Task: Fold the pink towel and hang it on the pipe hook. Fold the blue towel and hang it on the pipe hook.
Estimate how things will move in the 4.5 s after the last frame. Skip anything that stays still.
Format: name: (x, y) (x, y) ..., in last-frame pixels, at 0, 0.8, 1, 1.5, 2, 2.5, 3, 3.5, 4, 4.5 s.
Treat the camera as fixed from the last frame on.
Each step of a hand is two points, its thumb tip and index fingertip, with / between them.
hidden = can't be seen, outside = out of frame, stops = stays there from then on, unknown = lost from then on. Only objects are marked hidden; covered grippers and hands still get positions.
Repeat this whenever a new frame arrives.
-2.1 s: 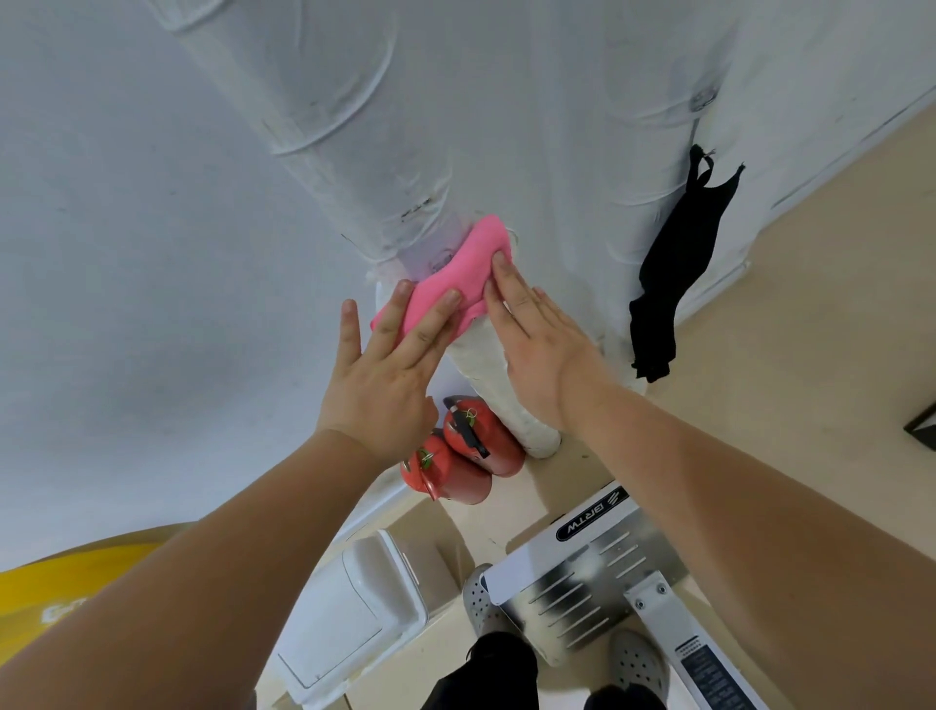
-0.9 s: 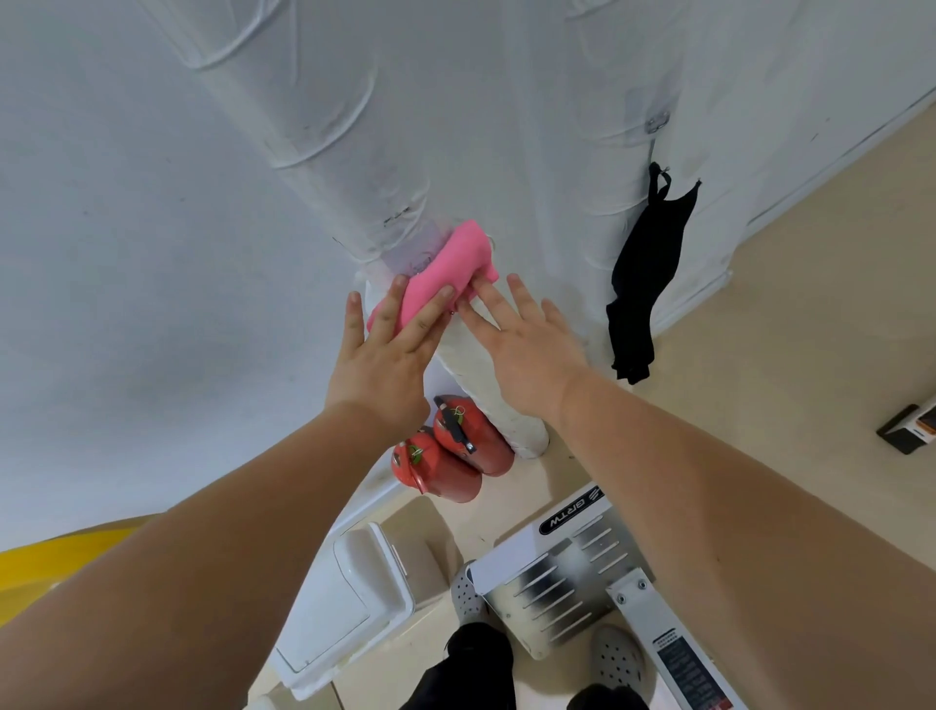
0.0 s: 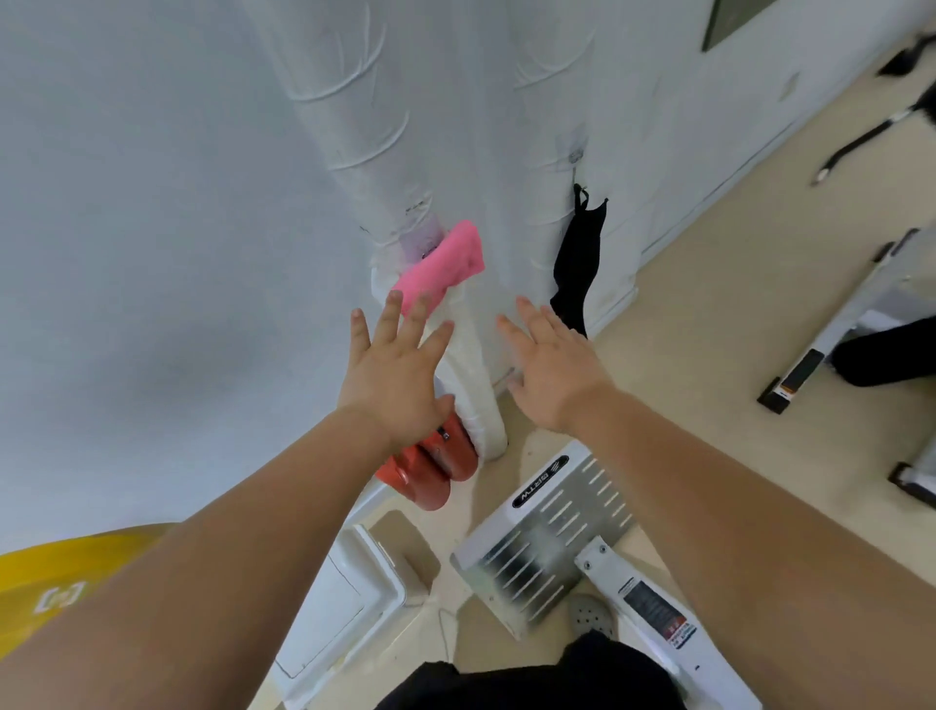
left hand: (457, 389)/(448, 313) outside outside outside outside outside unknown
right hand: (515, 374)/(503, 308) outside outside outside outside outside unknown

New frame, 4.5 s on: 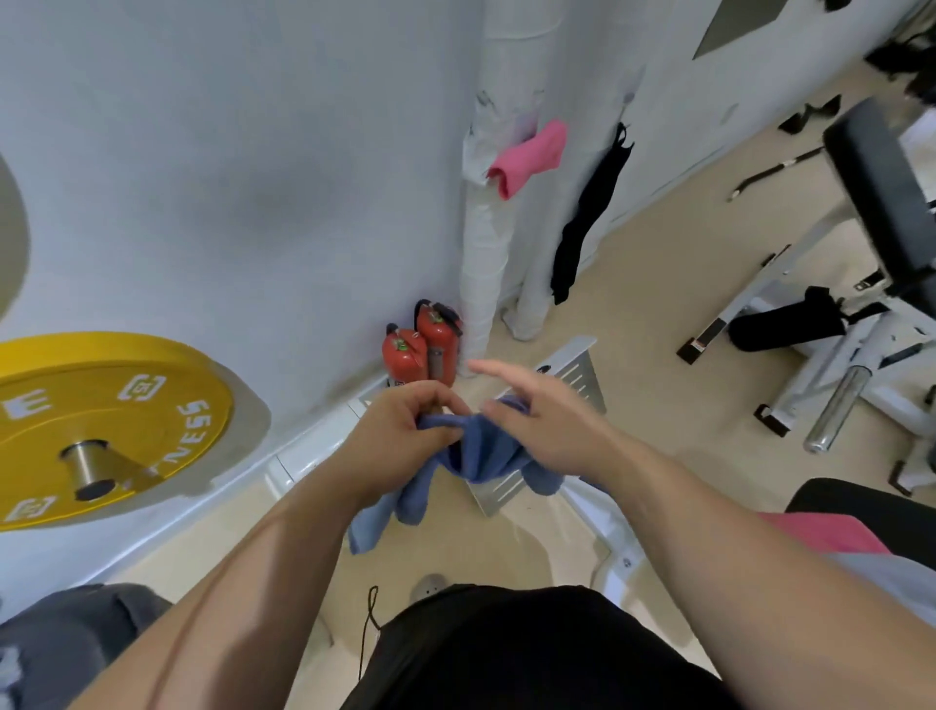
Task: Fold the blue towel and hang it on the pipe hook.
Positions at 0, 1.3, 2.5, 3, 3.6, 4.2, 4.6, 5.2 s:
blue towel: (468, 454) (518, 388) (664, 271) (699, 272) (671, 263) (629, 234) (690, 194) (669, 210)
left hand: (449, 430)/(460, 423) (525, 312)/(512, 324) (642, 228)/(650, 233) (680, 213)/(671, 237) (654, 195)/(656, 215) (540, 139)/(547, 162) (546, 119)/(555, 141) (559, 155)/(578, 166)
right hand: (485, 400)/(462, 370) (528, 313)/(524, 322) (654, 243)/(653, 232) (669, 238)/(688, 233) (667, 262)/(662, 264) (697, 253)/(693, 264) (794, 170)/(809, 180) (766, 181)/(758, 170)

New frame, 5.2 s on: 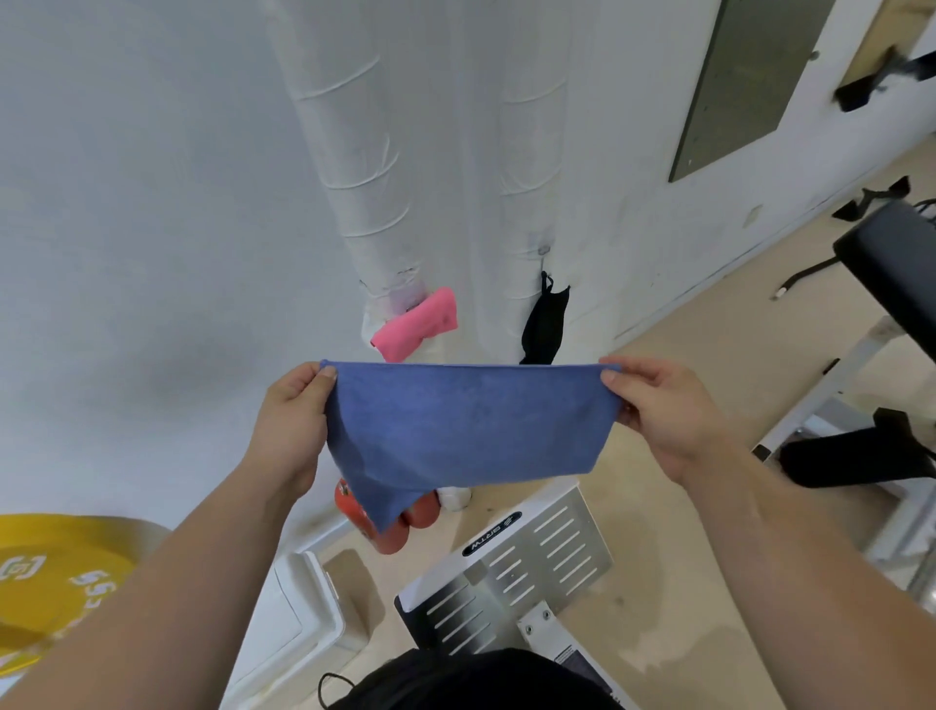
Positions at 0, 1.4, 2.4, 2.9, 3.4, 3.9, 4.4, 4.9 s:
blue towel: (465, 425) (509, 521) (488, 438) (508, 459) (484, 432) (465, 433) (503, 488) (514, 455)
left hand: (331, 370)/(357, 378) (485, 431)/(502, 459) (422, 382)/(433, 389) (486, 401)/(518, 342) (467, 370)/(521, 359) (364, 387)/(394, 351) (415, 456)/(437, 419) (520, 495)/(534, 439)
right hand: (605, 378)/(598, 363) (495, 452)/(498, 430) (540, 395)/(568, 397) (536, 354)/(543, 332) (507, 510)/(499, 464) (554, 480)/(547, 473) (596, 474)/(595, 433) (521, 442)/(531, 407)

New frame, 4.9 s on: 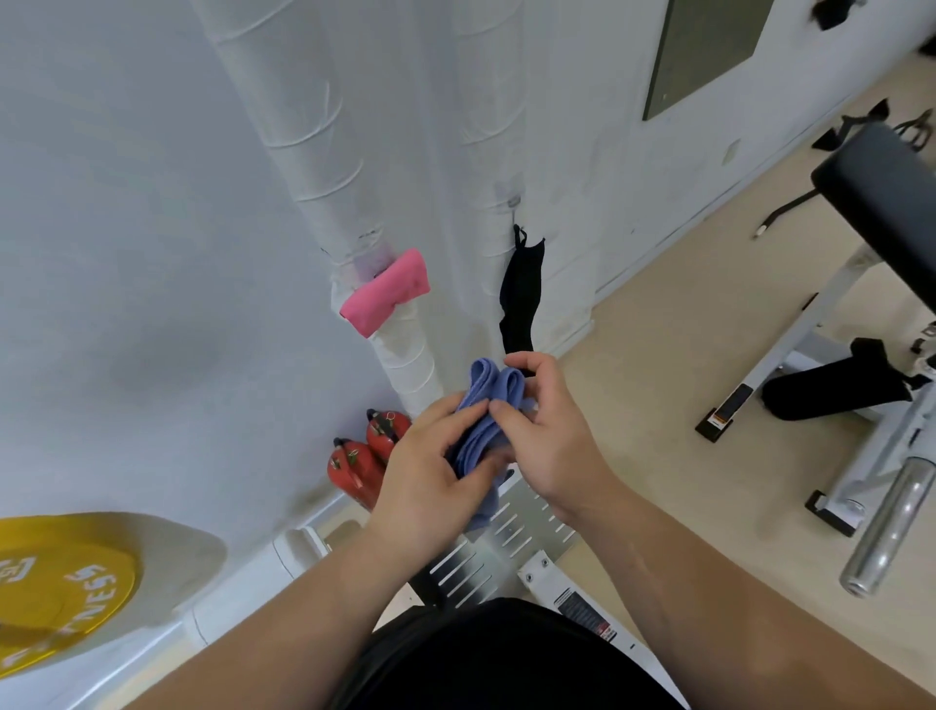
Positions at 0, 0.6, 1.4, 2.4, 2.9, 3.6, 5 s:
blue towel: (487, 414) (479, 432) (391, 373) (424, 234) (537, 48) outside outside
left hand: (497, 453)/(506, 396) (409, 372)/(435, 359) (354, 421)/(349, 353) (395, 239)/(375, 188) (512, 46)/(526, 26) outside outside
right hand: (495, 401)/(501, 364) (515, 387)/(525, 305) (420, 388)/(402, 321) (451, 211)/(453, 181) (571, 26)/outside outside outside

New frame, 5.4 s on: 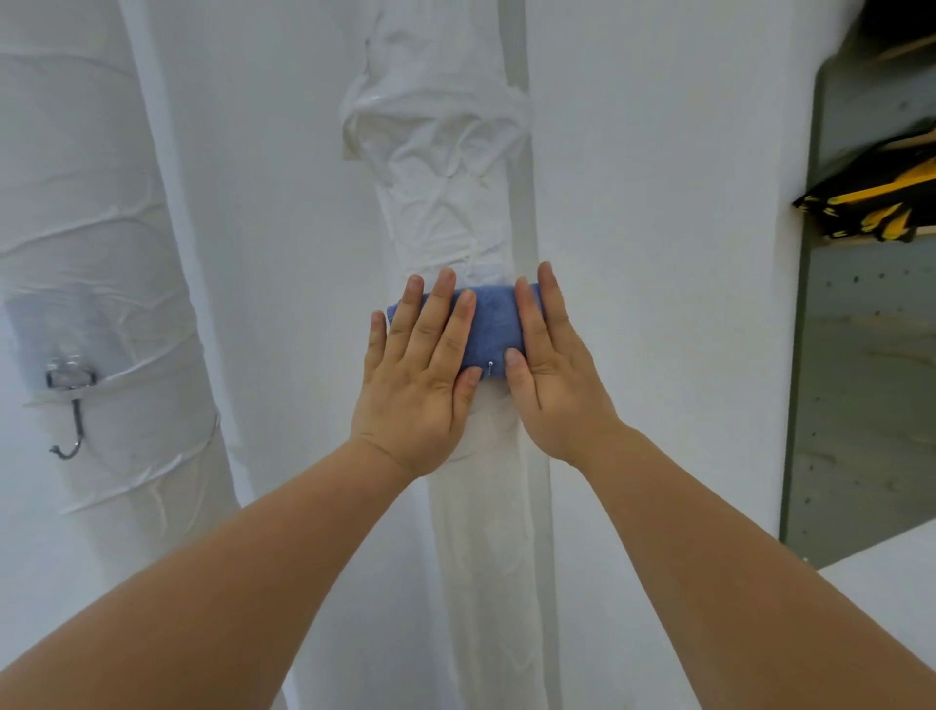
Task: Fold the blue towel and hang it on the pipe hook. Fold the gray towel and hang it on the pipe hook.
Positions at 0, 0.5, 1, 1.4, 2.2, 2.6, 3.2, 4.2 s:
blue towel: (490, 329) (496, 328) (470, 340) (470, 340) hidden hidden hidden hidden
left hand: (471, 359)/(459, 291) (470, 370)/(460, 290) (287, 496)/(265, 373) outside unknown
right hand: (512, 347)/(525, 275) (517, 363)/(541, 276) (392, 460)/(420, 356) outside unknown

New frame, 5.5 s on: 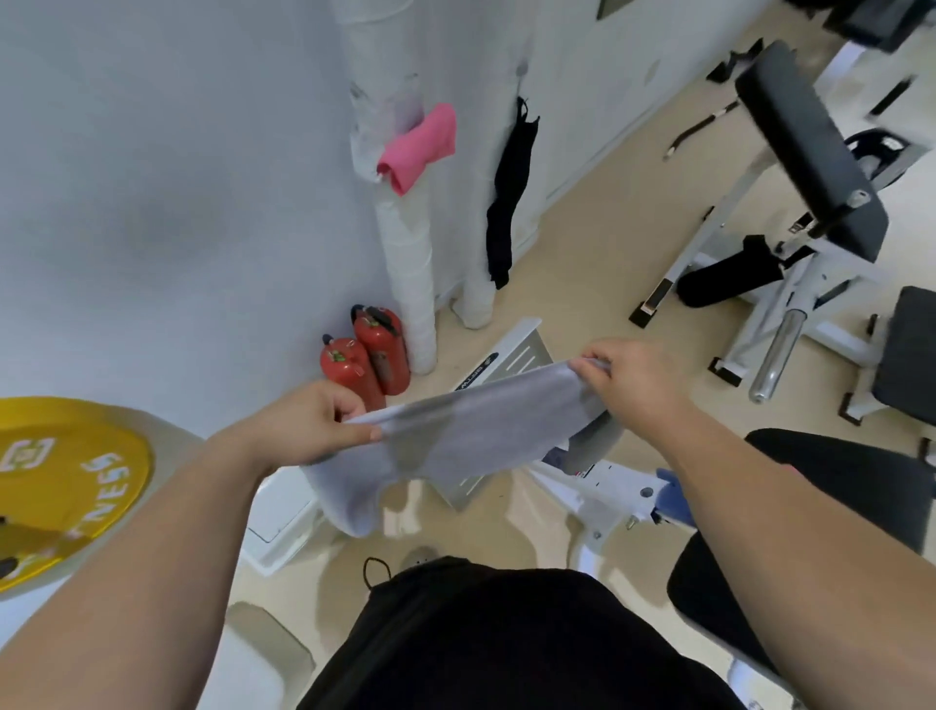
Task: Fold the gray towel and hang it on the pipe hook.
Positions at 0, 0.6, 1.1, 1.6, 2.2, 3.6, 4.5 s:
gray towel: (461, 432) (375, 397) (333, 413) (338, 413) (368, 385) (342, 359) (522, 274)
left hand: (385, 435)/(331, 435) (255, 376)/(218, 410) (362, 373)/(353, 382) (359, 379)/(354, 356) (365, 358)/(358, 374) (343, 325)/(368, 318) (453, 220)/(474, 231)
right hand: (575, 358)/(588, 379) (511, 355)/(547, 379) (370, 372)/(359, 372) (374, 361)/(364, 371) (400, 336)/(398, 328) (352, 309)/(369, 318) (514, 267)/(530, 276)

